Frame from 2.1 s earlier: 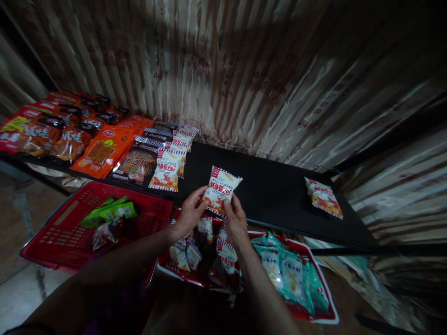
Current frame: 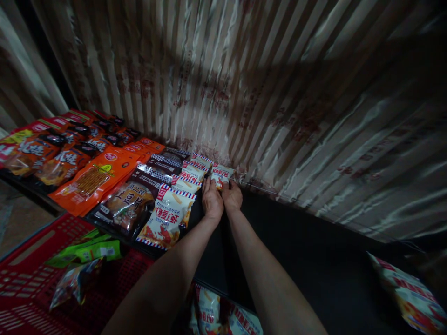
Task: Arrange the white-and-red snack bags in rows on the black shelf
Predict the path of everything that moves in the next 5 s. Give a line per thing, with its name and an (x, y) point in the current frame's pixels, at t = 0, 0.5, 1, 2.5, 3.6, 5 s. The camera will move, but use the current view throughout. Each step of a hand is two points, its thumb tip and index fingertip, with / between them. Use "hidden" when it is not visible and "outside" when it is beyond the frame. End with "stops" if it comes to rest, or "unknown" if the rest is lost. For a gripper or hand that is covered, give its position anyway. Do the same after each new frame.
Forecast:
left hand: (214, 189)/(214, 179) (215, 189)/(216, 178) (215, 189)/(216, 179) outside outside outside
right hand: (226, 183)/(228, 180) (226, 182)/(228, 178) (225, 183)/(227, 180) outside outside outside

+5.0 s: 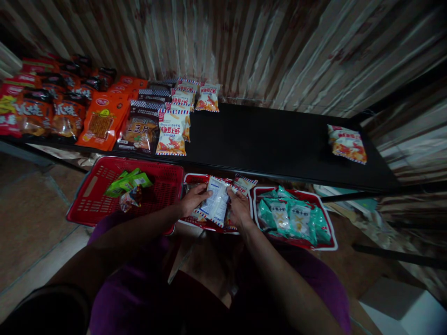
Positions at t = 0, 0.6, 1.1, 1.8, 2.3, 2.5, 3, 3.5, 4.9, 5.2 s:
white-and-red snack bag: (215, 201) (219, 200) (209, 197) (216, 194) (210, 199) (209, 202) (209, 203) (215, 200) (214, 191) (213, 192)
left hand: (214, 193)/(214, 189) (214, 204)/(214, 202) unknown
right hand: (227, 186)/(228, 191) (233, 185)/(232, 186) (218, 205)/(214, 188) (216, 199)/(214, 197) (213, 202)/(211, 198) (221, 192)/(219, 192) (222, 189)/(221, 189) (228, 186)/(227, 187) (220, 201)/(222, 199) (219, 203)/(218, 196)

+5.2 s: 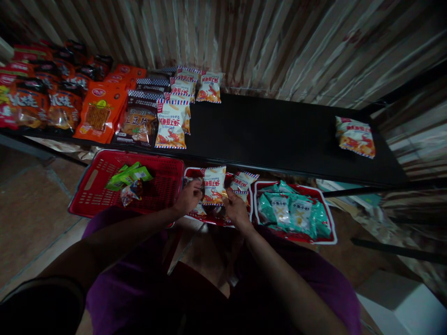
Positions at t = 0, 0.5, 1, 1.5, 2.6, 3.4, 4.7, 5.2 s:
white-and-red snack bag: (214, 186) (210, 187) (215, 199) (219, 203) (203, 190) (206, 189) (210, 193) (209, 197)
left hand: (205, 194)/(203, 186) (209, 193)/(209, 187) (209, 206)/(213, 195) (211, 206)/(215, 197) (192, 172)/(193, 174) (206, 190)/(205, 190) (202, 192)/(206, 188) (202, 192)/(205, 197)
right hand: (220, 197)/(219, 190) (205, 209)/(205, 196) (231, 185)/(229, 187) (231, 186)/(233, 189) (211, 204)/(212, 200) (214, 201)/(218, 186) (210, 201)/(210, 193) (213, 204)/(212, 194)

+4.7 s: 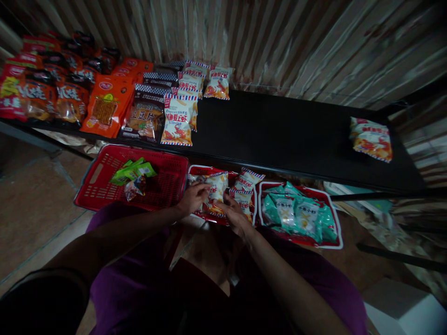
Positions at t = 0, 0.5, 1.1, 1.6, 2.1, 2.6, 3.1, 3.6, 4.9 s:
white-and-red snack bag: (215, 192) (214, 196) (222, 189) (233, 155) (234, 112) (227, 89) (224, 84) (219, 84) (218, 92)
left hand: (206, 191)/(211, 187) (207, 190)/(209, 196) (212, 191)/(212, 181) (218, 162)/(215, 153) (215, 132)/(219, 119) (216, 115)/(214, 95) (217, 112)/(212, 95) (216, 114)/(212, 96) (218, 116)/(218, 98)
right hand: (215, 200)/(215, 192) (218, 203)/(217, 193) (225, 199)/(222, 188) (234, 169)/(232, 160) (236, 123)/(237, 116) (228, 99)/(233, 92) (225, 96)/(229, 91) (224, 96)/(228, 89) (234, 81)/(232, 85)

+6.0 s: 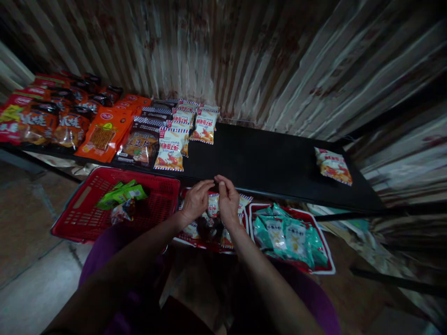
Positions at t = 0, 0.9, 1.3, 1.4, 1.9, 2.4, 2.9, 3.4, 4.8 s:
white-and-red snack bag: hidden (196, 231) (203, 226) (208, 223) (219, 227) (223, 221) (216, 219) (219, 213) (222, 213)
left hand: (206, 191)/(217, 185) (188, 228)/(192, 226) (200, 216)/(202, 215) (204, 212)/(206, 212) (214, 203)/(213, 205) (215, 198)/(214, 204) (211, 194)/(208, 203) (214, 197)/(214, 199) (221, 214)/(221, 210)
right hand: (223, 183)/(218, 177) (204, 227)/(200, 226) (208, 222)/(209, 215) (208, 222)/(209, 215) (220, 219)/(217, 212) (224, 213)/(224, 205) (227, 205)/(223, 204) (235, 197)/(235, 199) (240, 195)/(237, 198)

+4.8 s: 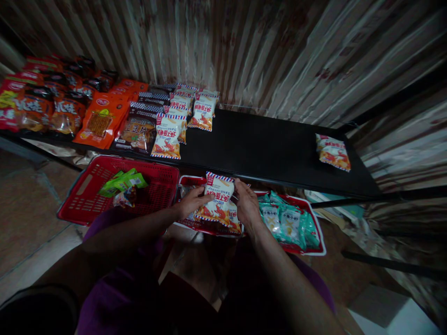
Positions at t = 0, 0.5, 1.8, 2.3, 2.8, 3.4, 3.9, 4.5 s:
white-and-red snack bag: (218, 197) (212, 196) (209, 195) (223, 203) (223, 202) (216, 202) (206, 202) (211, 209)
left hand: (217, 198)/(217, 195) (214, 191)/(214, 191) (212, 192)/(212, 191) (218, 211)/(217, 211) (212, 213)/(212, 212) (214, 216)/(214, 196) (212, 204)/(207, 195) (209, 211)/(212, 198)
right hand: (236, 180)/(233, 183) (220, 207)/(222, 202) (217, 206)/(218, 202) (227, 194)/(226, 193) (229, 191)/(227, 191) (221, 192)/(222, 195) (220, 194)/(216, 195) (227, 190)/(228, 193)

